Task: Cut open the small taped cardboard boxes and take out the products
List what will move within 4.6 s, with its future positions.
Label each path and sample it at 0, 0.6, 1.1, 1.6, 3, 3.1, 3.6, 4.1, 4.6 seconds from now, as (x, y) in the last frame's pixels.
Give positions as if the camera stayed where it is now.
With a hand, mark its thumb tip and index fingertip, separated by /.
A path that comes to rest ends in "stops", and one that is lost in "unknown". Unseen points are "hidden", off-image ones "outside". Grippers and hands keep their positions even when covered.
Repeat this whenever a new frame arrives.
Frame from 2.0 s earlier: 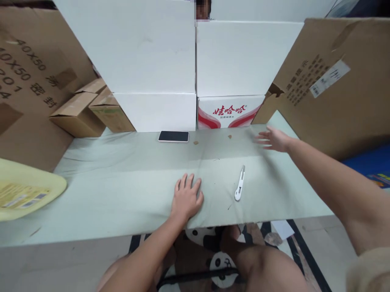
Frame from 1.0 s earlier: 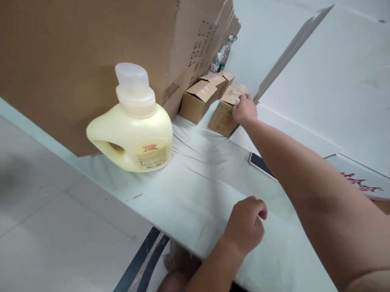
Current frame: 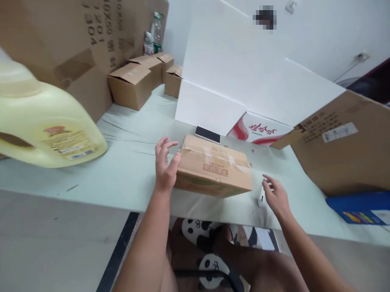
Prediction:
cardboard box with green print: (213, 167) (244, 180) (246, 185) (241, 187) (238, 186) (242, 185) (245, 184) (243, 183) (245, 195)
white utility knife: (262, 195) (305, 209) (325, 202) (298, 194) (277, 187) (282, 188) (328, 195) (272, 184) (272, 184)
left hand: (177, 153)/(177, 145) (226, 167)/(224, 162) (230, 176)/(229, 170) (227, 176)/(228, 170) (228, 178)/(228, 167) (228, 178)/(228, 167) (229, 175)/(224, 157) (223, 162)/(215, 162) (222, 153)/(214, 174)
right hand: (259, 180)/(258, 175) (304, 201)/(297, 194) (309, 191)/(298, 187) (284, 192)/(276, 187) (268, 189)/(265, 187) (269, 189)/(266, 187) (321, 192)/(317, 192) (279, 190)/(275, 182) (299, 203)/(283, 214)

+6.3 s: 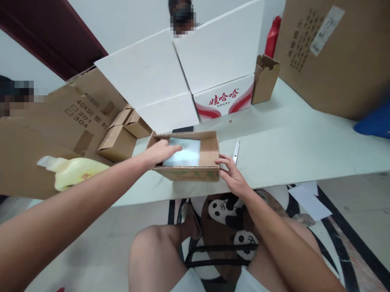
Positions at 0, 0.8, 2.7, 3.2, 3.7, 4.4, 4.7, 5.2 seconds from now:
cardboard box with green print: (188, 158) (183, 156) (151, 148) stops
white and pale blue product box: (184, 152) (184, 144) (220, 139) (229, 128) (212, 132) (228, 139) (288, 121) (269, 96)
left hand: (182, 148)/(175, 149) (191, 150)/(182, 132) (204, 128)/(207, 116) (204, 127)/(197, 117) unknown
right hand: (218, 171)/(213, 164) (212, 178)/(205, 165) (257, 150)/(247, 140) (243, 146)/(238, 137) (220, 153)/(224, 141) (251, 152)/(250, 147) (306, 122)/(311, 123) (276, 95)/(280, 98)

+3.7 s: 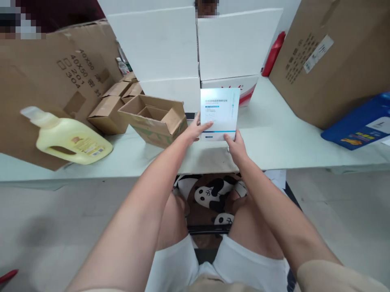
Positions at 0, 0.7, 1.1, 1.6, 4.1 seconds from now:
cardboard box with green print: (155, 121) (155, 121) (155, 121) (155, 121) (269, 94)
white and pale blue product box: (219, 114) (231, 124) (277, 120) (265, 98) hidden
right hand: (224, 133)/(227, 126) (250, 136)/(248, 133) (292, 121)/(295, 123) (271, 98)/(273, 102) (293, 90)/(281, 92)

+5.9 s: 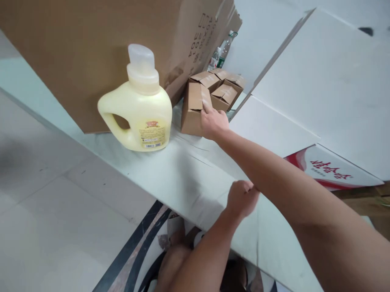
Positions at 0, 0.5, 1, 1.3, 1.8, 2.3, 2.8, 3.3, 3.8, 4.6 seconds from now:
white utility knife: (313, 239) (313, 239) (375, 279) outside outside outside outside outside outside hidden
plain narrow cardboard box: (196, 109) (284, 202) (354, 242) (370, 259) outside outside outside outside outside outside
left hand: (263, 181)/(245, 194) (240, 171)/(238, 181) (305, 219)/(298, 202) (316, 230)/(299, 207) (336, 253)/(311, 226) (332, 251)/(312, 226) (329, 251)/(313, 229) (326, 255)/(316, 231) (325, 252)/(317, 223) (338, 238)/(324, 239)
right hand: (199, 123)/(197, 115) (327, 234)/(322, 219) (317, 243)/(314, 235) outside outside outside outside outside outside unknown

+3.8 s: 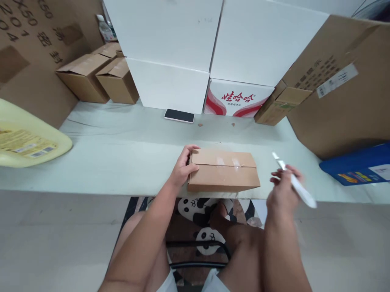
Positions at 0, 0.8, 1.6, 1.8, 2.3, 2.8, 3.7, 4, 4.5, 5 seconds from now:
white utility knife: (295, 181) hidden (245, 166) stops
plain narrow cardboard box: (223, 170) (224, 171) (189, 171) (196, 173) (197, 168) (199, 165) (195, 157) (175, 153) (100, 140) (100, 140)
teal and white product box: hidden hidden (189, 172) (189, 172) (210, 171) (207, 161) (200, 141) (167, 94) (198, 118) (228, 152)
left hand: (196, 168)/(197, 150) (194, 154)/(197, 160) (113, 146)/(140, 163) (177, 160)/(175, 163) (207, 184)/(209, 173) unknown

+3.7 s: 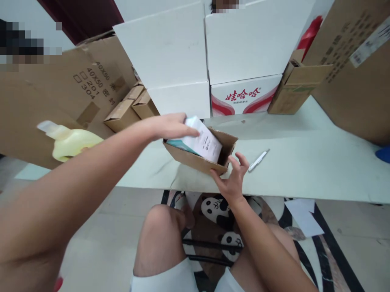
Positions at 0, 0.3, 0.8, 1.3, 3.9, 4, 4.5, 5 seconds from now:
plain narrow cardboard box: (200, 154) (186, 153) (135, 148) (135, 148) (144, 151) (149, 148) (297, 116) (307, 106)
teal and white product box: (198, 140) (167, 107) (195, 121) (232, 147) (277, 100) stops
left hand: (197, 137)/(190, 128) (138, 102)/(153, 108) (169, 128)/(191, 132) (210, 150)/(217, 154) (196, 162)/(187, 171) (197, 164)/(187, 173) (204, 170)/(192, 175) (214, 155)/(206, 161)
right hand: (213, 168)/(224, 157) (206, 157)/(211, 148) (217, 153)/(218, 145) (234, 152)/(237, 146) (146, 145)/(155, 146) (153, 143)/(156, 145) (311, 135)/(310, 132) (325, 106)/(325, 103)

